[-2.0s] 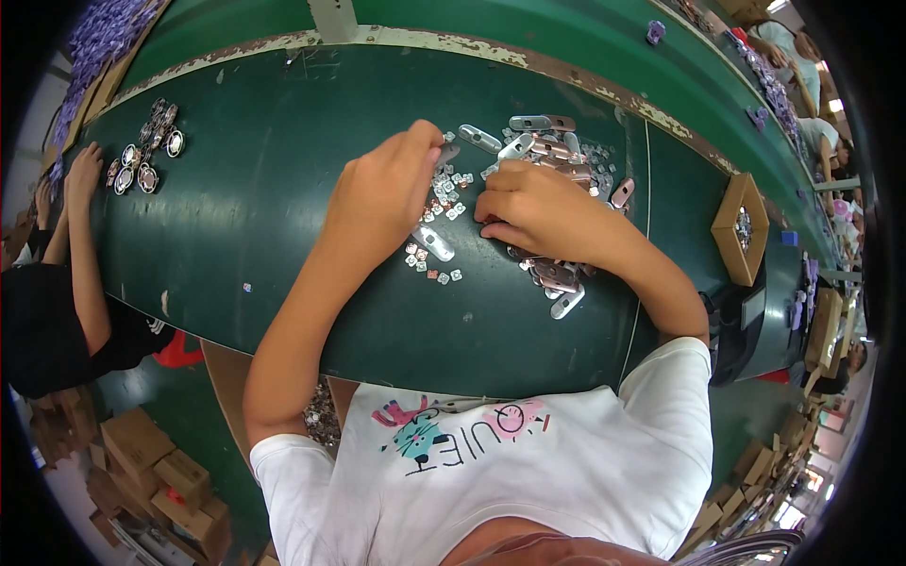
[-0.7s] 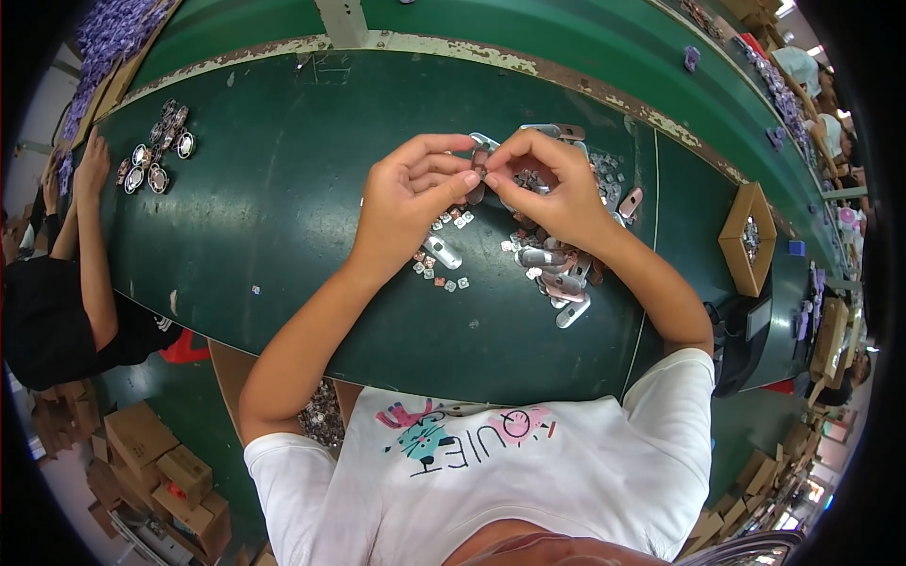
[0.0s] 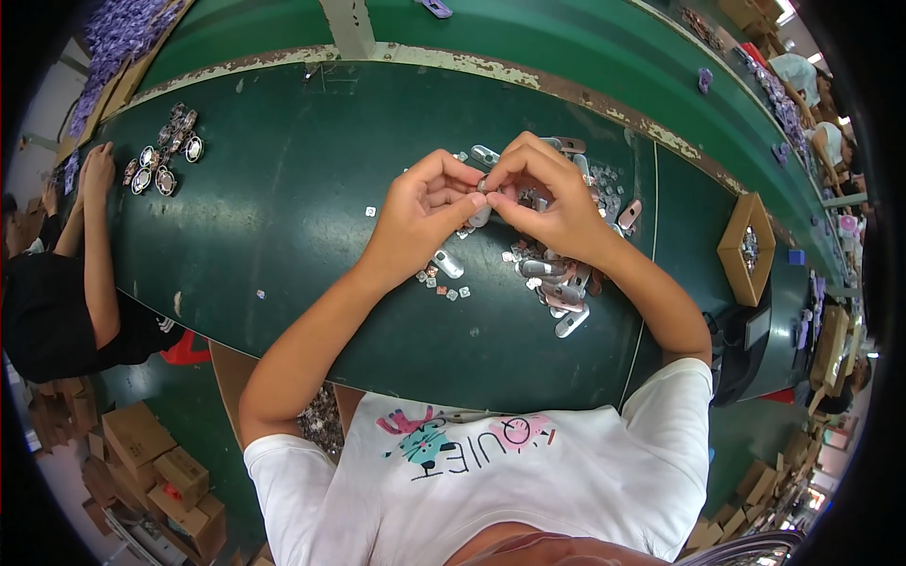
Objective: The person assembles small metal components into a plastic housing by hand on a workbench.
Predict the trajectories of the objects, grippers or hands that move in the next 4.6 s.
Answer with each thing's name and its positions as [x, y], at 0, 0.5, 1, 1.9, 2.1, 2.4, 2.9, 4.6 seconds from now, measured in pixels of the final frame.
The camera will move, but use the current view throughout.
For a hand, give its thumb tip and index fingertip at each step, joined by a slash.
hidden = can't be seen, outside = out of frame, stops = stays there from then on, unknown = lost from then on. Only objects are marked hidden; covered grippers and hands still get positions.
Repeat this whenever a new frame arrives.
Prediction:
purple plastic fan housing: [436, 8] outside [505, 47] [500, 184] [496, 188] [499, 185] [499, 189] [654, 19]
left hand: [483, 197]/[476, 184] [480, 201]/[480, 188] [471, 194]/[475, 181] [483, 202]/[496, 194] [483, 204]/[494, 204] [487, 208]/[484, 207] [483, 207]/[480, 210] [492, 248]/[502, 222]
right hand: [495, 201]/[492, 186] [455, 7]/outside [499, 40]/[506, 15] [491, 186]/[504, 140] [487, 188]/[501, 144] [504, 181]/[502, 137] [501, 189]/[493, 172] [536, 78]/[536, 55]

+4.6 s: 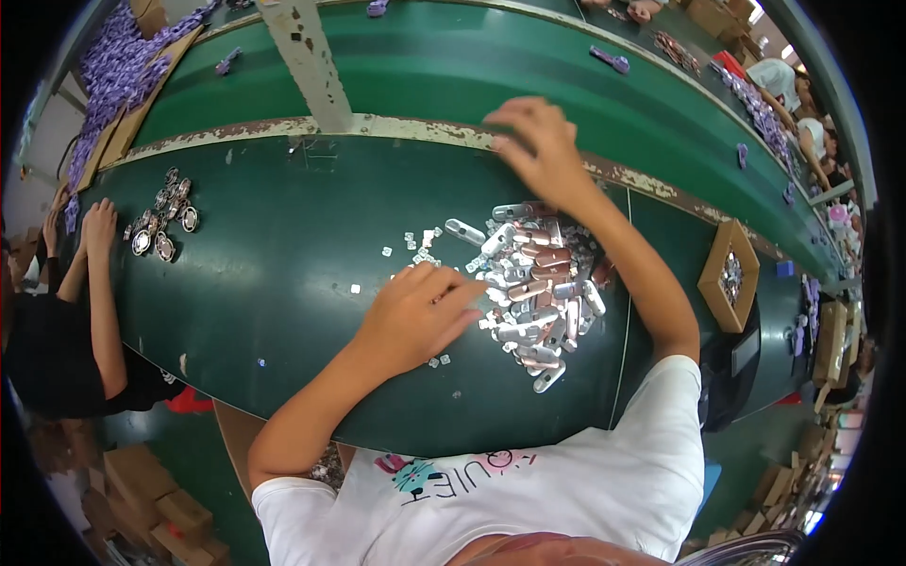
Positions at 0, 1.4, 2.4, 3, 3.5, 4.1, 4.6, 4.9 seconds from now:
silver oval cover plate: hidden [389, 211] [442, 243] [450, 250] [451, 251] [456, 249] [463, 252] [470, 255]
left hand: [472, 313]/[480, 289] [390, 211]/[394, 214] [444, 253]/[442, 242] [449, 259]/[450, 249] [446, 250]/[450, 243] [454, 258]/[453, 254] [462, 260]/[462, 255] [464, 266]/[466, 262]
right hand: [510, 140]/[510, 116] [469, 266]/[465, 253] [460, 258]/[459, 243] [463, 255]/[460, 240] [463, 253]/[458, 240] [523, 499]/[500, 499] [558, 540]/[515, 551] [557, 539]/[527, 548]

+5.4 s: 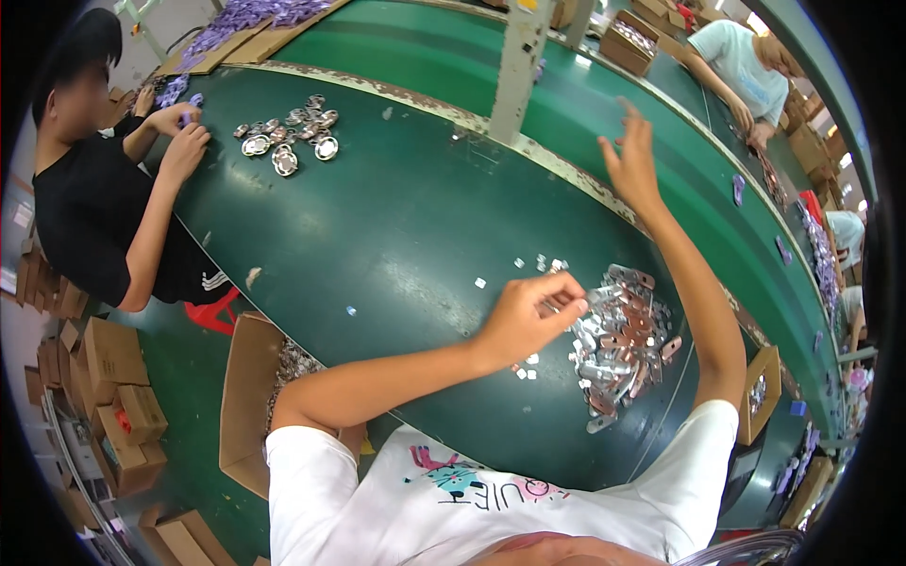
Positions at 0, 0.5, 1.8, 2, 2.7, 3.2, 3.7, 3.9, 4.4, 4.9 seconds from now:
purple plastic fan housing: [539, 69] hidden [604, 298] [606, 297] [603, 300] [612, 306] [618, 293] [621, 298] [640, 218] [731, 197]
left hand: [581, 307]/[579, 306] [581, 302]/[584, 299] [571, 303]/[581, 307] [575, 307]/[580, 309] [572, 310]/[568, 306] [573, 316]/[572, 306] [578, 335]/[573, 315] [577, 342]/[558, 330] [571, 322]/[575, 288] [565, 396]/[593, 382]
right hand: [606, 136]/[620, 102] [548, 98]/[546, 80] [595, 295]/[601, 251] [597, 295]/[601, 252] [596, 299]/[588, 271] [600, 303]/[590, 270] [614, 290]/[608, 262] [615, 294]/[608, 262] [650, 210]/[657, 191] [622, 210]/[627, 196]

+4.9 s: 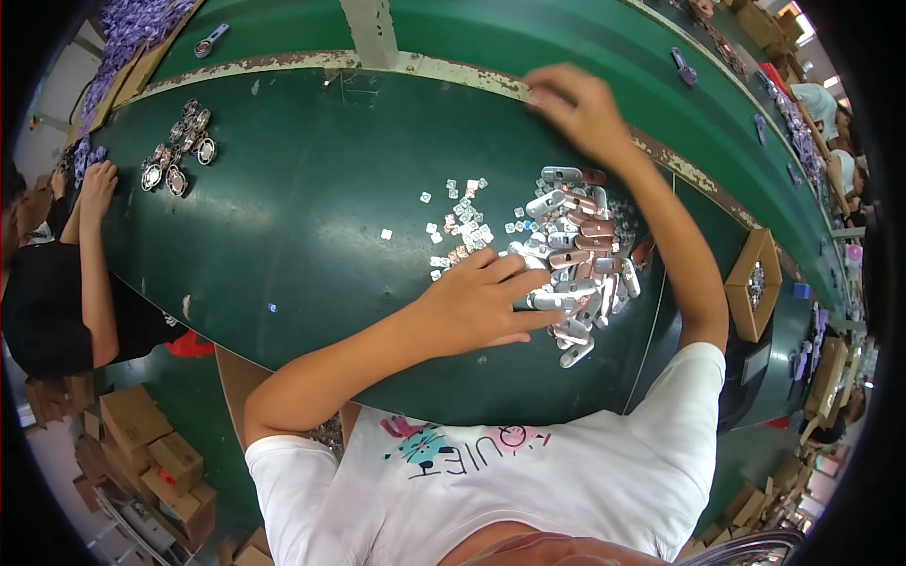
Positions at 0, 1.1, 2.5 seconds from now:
left hand: [528, 333]/[556, 313] [474, 205]/[467, 190] [483, 206]/[487, 194]
right hand: [550, 103]/[553, 85] [512, 188]/[503, 175] [502, 206]/[496, 195]

